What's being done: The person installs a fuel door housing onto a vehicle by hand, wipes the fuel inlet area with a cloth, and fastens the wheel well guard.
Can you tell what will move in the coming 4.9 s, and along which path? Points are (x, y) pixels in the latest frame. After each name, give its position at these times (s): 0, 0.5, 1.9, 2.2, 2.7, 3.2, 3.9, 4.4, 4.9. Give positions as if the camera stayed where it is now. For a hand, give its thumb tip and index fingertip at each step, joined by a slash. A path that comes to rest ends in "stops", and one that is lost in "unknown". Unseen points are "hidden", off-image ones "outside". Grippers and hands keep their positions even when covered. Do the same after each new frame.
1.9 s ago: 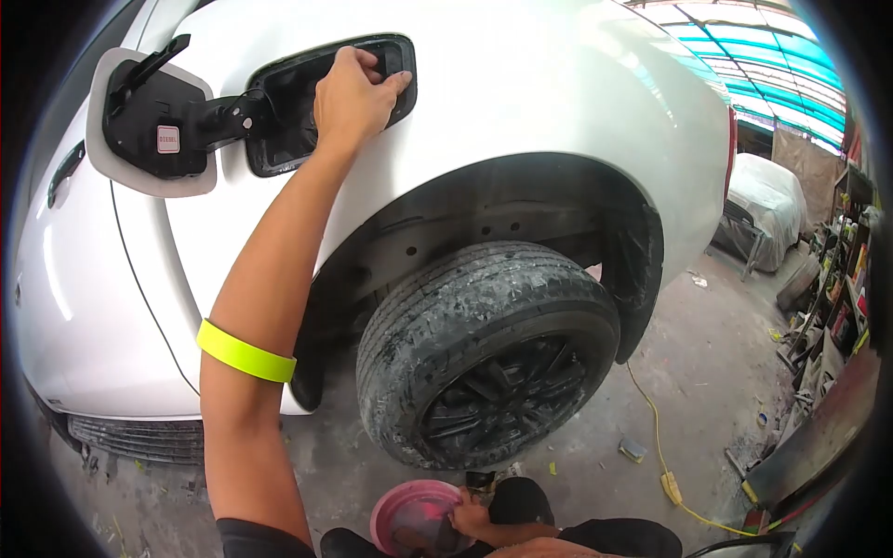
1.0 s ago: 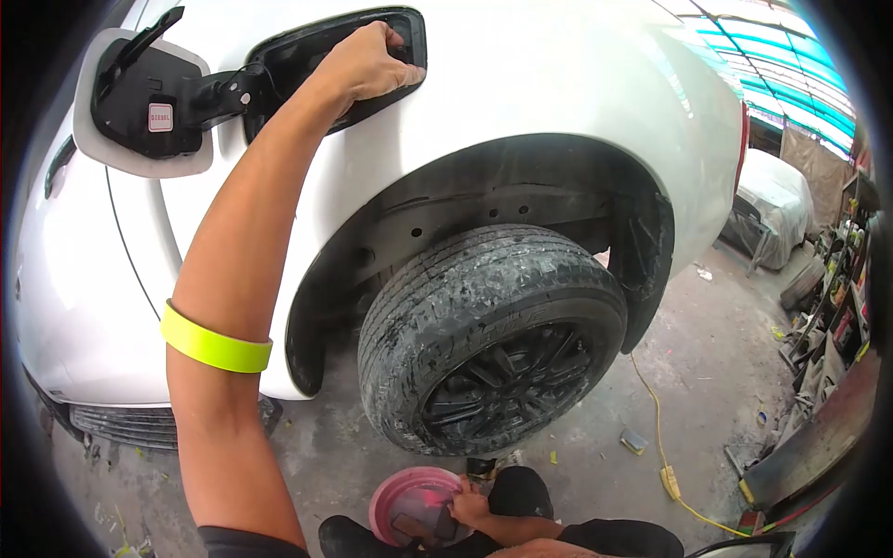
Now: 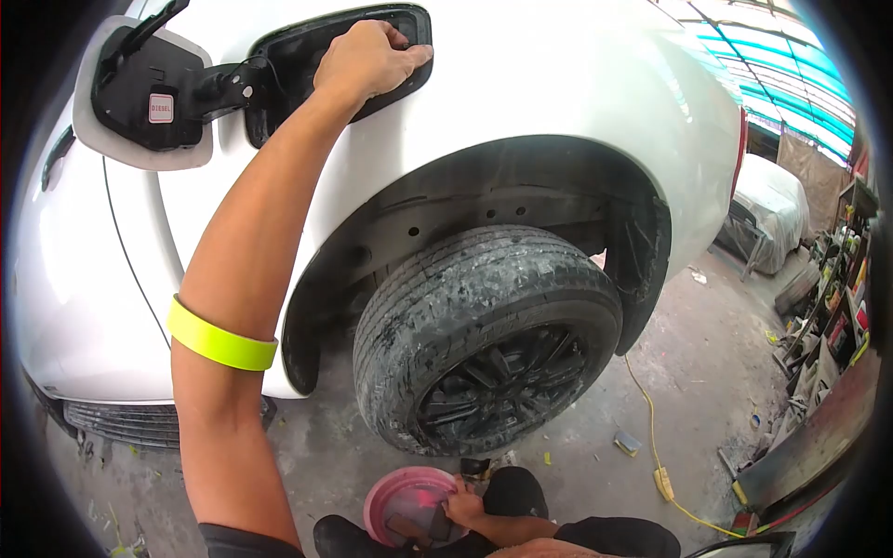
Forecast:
left hand: (421, 51)/(397, 41) (417, 68)/(388, 48) (373, 13)/(349, 13) (369, 40)/(333, 15) (399, 36)/(411, 7) (348, 32)/(344, 17) (286, 32)/(260, 25) (278, 29)/(260, 16) (282, 29)/(261, 16)

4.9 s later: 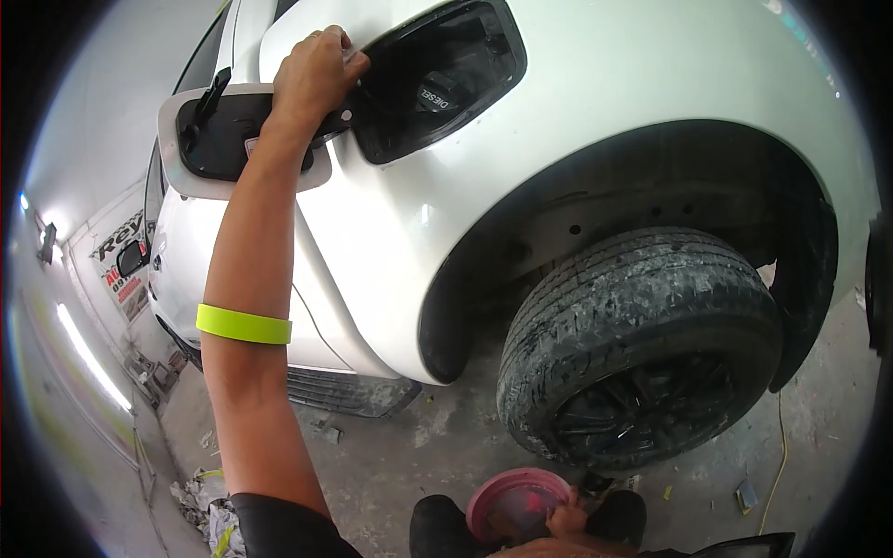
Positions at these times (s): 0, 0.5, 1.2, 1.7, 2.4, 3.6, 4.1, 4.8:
left hand: (364, 48)/(339, 42) (364, 50)/(340, 41) (398, 84)/(391, 74) (442, 174)/(403, 127) (409, 162)/(392, 142) stops
right hand: (547, 509)/(560, 505) (547, 509)/(560, 505) (549, 510)/(559, 505) (516, 506)/(525, 496) (358, 45)/(362, 34) (378, 47)/outside (371, 46)/outside (377, 47)/outside

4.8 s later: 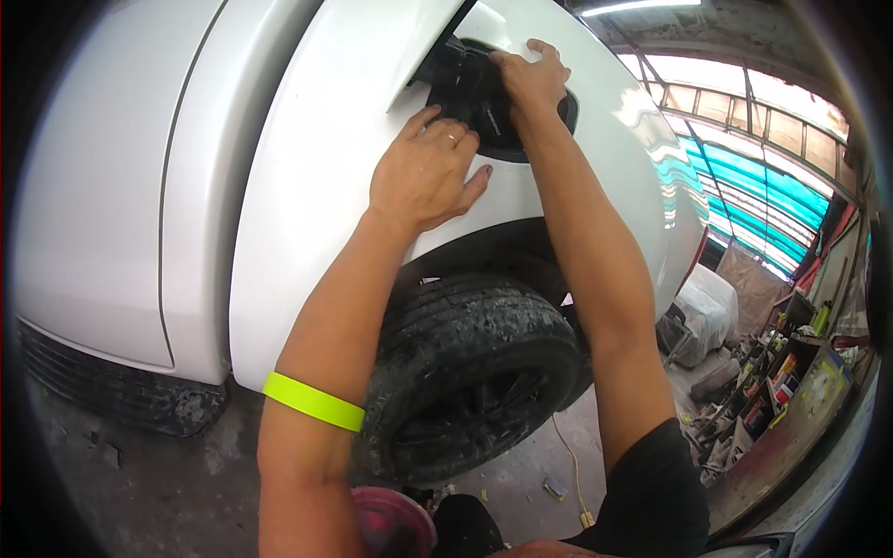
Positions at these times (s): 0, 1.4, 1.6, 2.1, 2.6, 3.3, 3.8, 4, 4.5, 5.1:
right hand: (489, 51)/(534, 42) (488, 49)/(530, 45) (491, 49)/(529, 46) (489, 47)/(533, 47) (465, 48)/(527, 30) (465, 44)/(531, 27) (465, 44)/(526, 26) (463, 45)/(523, 24) (483, 46)/(525, 29) (558, 85)/(588, 80)

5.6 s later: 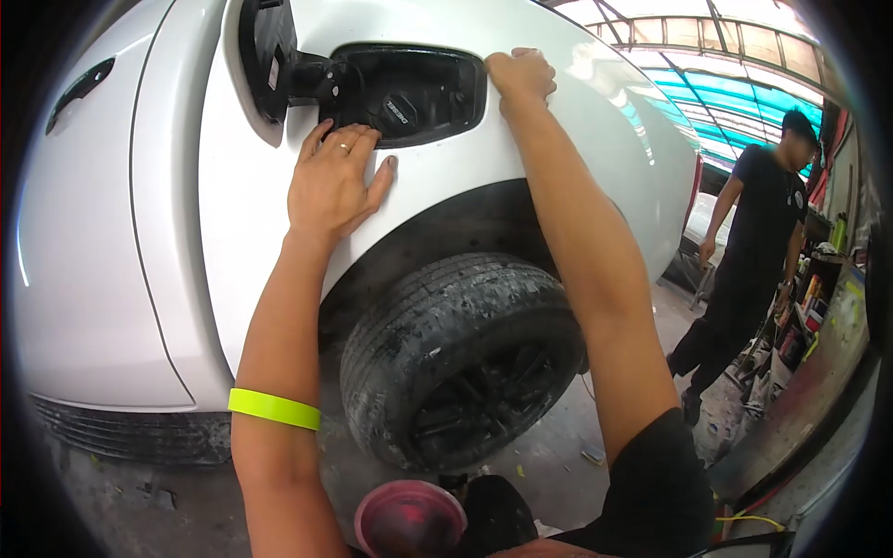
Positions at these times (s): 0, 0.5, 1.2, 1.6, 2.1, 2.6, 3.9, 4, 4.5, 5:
pink cloth: (416, 511) (416, 511) (416, 511) (408, 506) (406, 514) (395, 531) (396, 510) (397, 511) (385, 513) (376, 507)
left hand: (386, 155)/(373, 129) (358, 181)/(363, 166) (416, 520)/(410, 526) (388, 491)/(398, 492) (384, 512)/(414, 506) (385, 518)/(389, 516) (404, 529)/(403, 518) (412, 534)/(414, 525) (392, 522)/(383, 518) (391, 511)/(379, 496)
right hand: (497, 62)/(520, 55) (427, 503)/(428, 501) (438, 532)/(441, 529) (418, 517)/(418, 491) (407, 501)/(400, 503) (404, 527)/(398, 524) (425, 534)/(395, 511) (420, 535)/(394, 512) (397, 520)/(387, 505) (366, 505)/(367, 493)

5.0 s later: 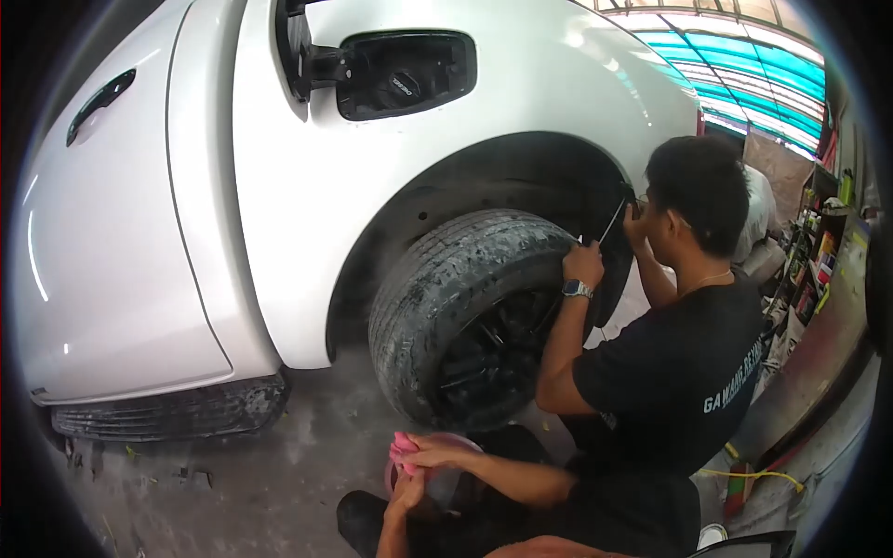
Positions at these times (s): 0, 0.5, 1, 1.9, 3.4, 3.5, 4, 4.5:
pink cloth: (405, 452) (429, 235) (358, 22) (479, 92) (383, 184) (362, 193) (415, 118) (319, 163)
left hand: (419, 456)/(408, 445) (414, 455)/(369, 430) (422, 475)/(402, 469) (419, 476)/(402, 474) stops
right hand: (395, 449)/(396, 442) (425, 247)/(453, 219) (345, 40)/(334, 23) (469, 69)/(486, 57) (368, 128)/(384, 115) (346, 130)/(363, 115) (407, 94)/(428, 77) (309, 152)/(307, 127)

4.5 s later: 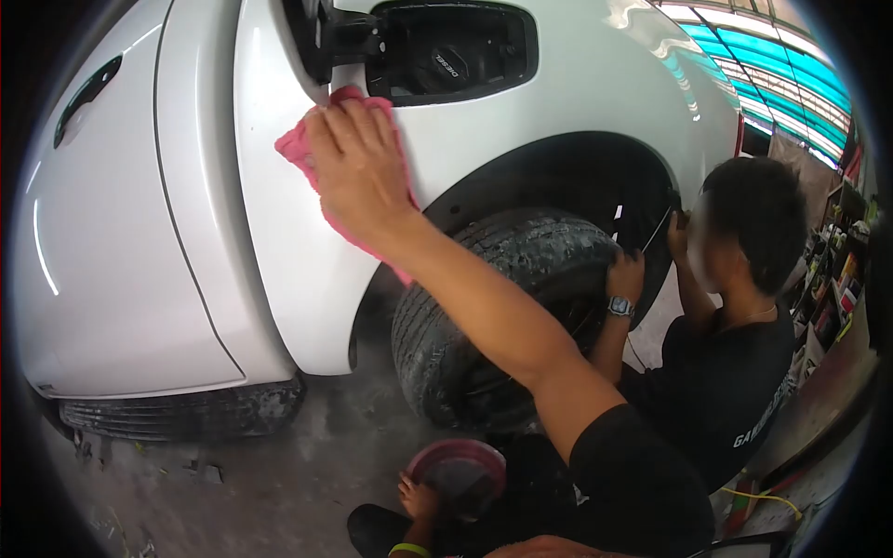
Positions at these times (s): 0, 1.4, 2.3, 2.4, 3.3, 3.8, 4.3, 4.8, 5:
left hand: (432, 480)/(420, 479) (459, 493)/(445, 480) (441, 489)/(428, 480) stops
right hand: (330, 145)/(327, 113) (431, 107)/(437, 94) (428, 89)/(440, 81) (432, 91)/(444, 82) (433, 92)/(455, 85) (441, 91)/(458, 86) (430, 92)/(445, 83) (423, 92)/(449, 85) (421, 93)/(446, 83)

